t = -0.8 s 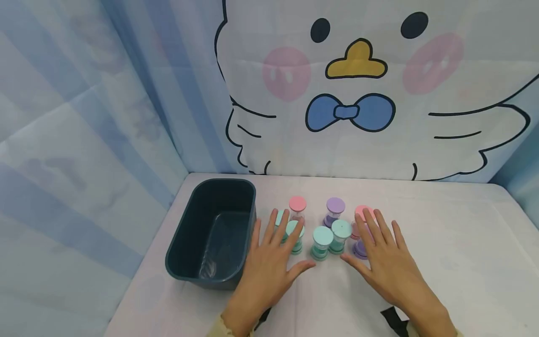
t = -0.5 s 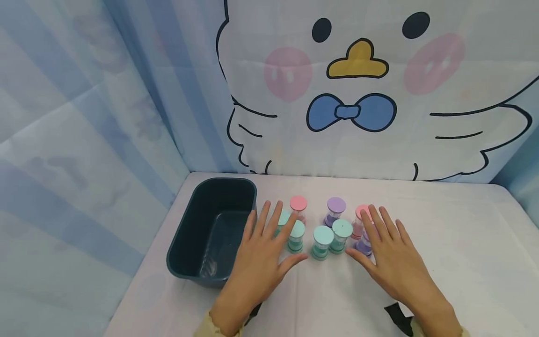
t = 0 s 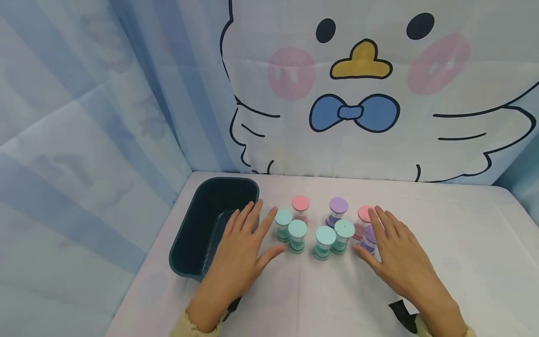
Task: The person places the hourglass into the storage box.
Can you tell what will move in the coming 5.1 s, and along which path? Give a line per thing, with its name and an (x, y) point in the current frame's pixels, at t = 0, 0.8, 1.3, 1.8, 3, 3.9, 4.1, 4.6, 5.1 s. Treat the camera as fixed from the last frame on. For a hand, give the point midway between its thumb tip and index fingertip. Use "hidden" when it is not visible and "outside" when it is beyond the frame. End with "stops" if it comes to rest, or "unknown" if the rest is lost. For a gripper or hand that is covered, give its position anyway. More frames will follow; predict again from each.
left hand: (282, 227) (250, 217) (227, 214) (210, 212) (195, 211) stops
right hand: (360, 228) (366, 229) (367, 228) (369, 228) (371, 233) (369, 234) (369, 232) (369, 229) (366, 225)

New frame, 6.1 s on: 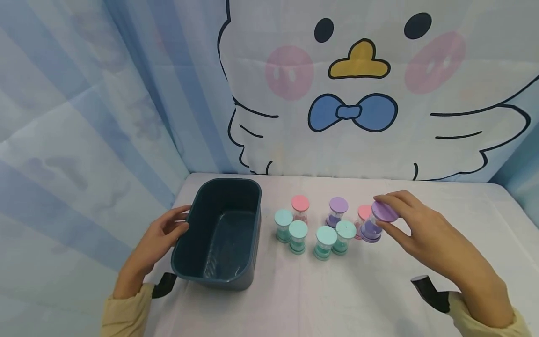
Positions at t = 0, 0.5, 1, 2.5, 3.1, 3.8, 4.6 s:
purple hourglass: (377, 222) (362, 211) (346, 205) (297, 191) (275, 189) (260, 190) (243, 195)
right hand: (376, 214) (361, 204) (346, 197) (296, 184) (273, 184) (256, 184) (238, 188)

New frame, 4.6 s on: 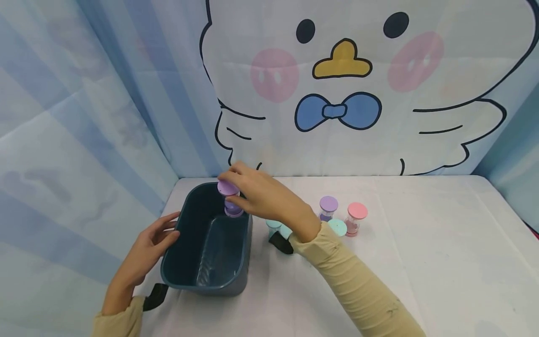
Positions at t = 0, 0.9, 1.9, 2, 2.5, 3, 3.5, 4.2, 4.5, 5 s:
purple hourglass: (231, 198) (224, 201) (219, 206) (220, 205) (222, 207) (222, 208) (219, 211) (217, 216) stops
right hand: (226, 192) (217, 193) (212, 197) (213, 197) (217, 199) (217, 201) (212, 202) (211, 210) stops

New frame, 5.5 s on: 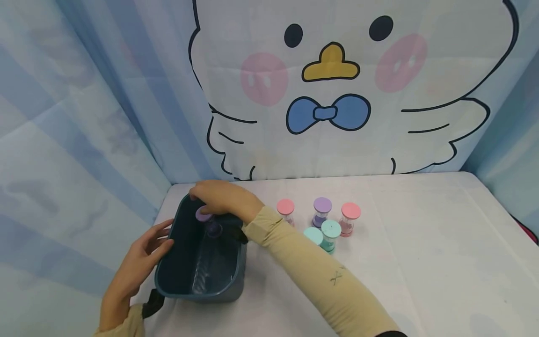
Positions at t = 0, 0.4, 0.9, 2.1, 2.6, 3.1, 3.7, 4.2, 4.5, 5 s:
right hand: (198, 207) (207, 204) (219, 204) (261, 215) (274, 225) (282, 233) (283, 237) (282, 237) (281, 234) (278, 227)

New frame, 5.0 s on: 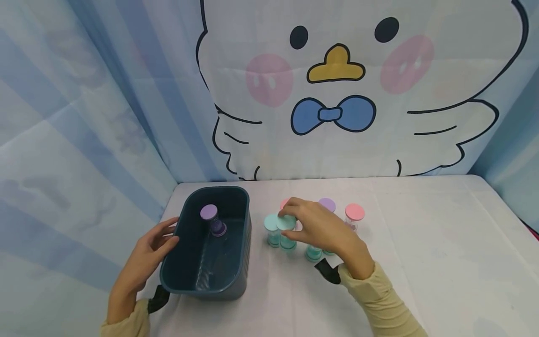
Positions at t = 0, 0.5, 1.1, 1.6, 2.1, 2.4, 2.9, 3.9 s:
mint green hourglass: (287, 232) (283, 226) (279, 217) (270, 208) (263, 202) (257, 199) (246, 196) (235, 197)
right hand: (282, 227) (279, 219) (275, 209) (266, 202) (258, 197) (253, 195) (242, 192) (231, 192)

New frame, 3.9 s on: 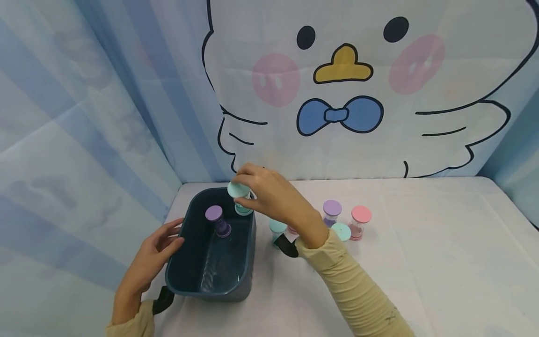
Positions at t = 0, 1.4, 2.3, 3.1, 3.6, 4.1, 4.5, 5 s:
mint green hourglass: (241, 198) (238, 209) (238, 216) (237, 219) stops
right hand: (237, 193) (232, 203) (232, 209) (230, 214) (230, 216) (230, 215) (231, 212) (236, 208)

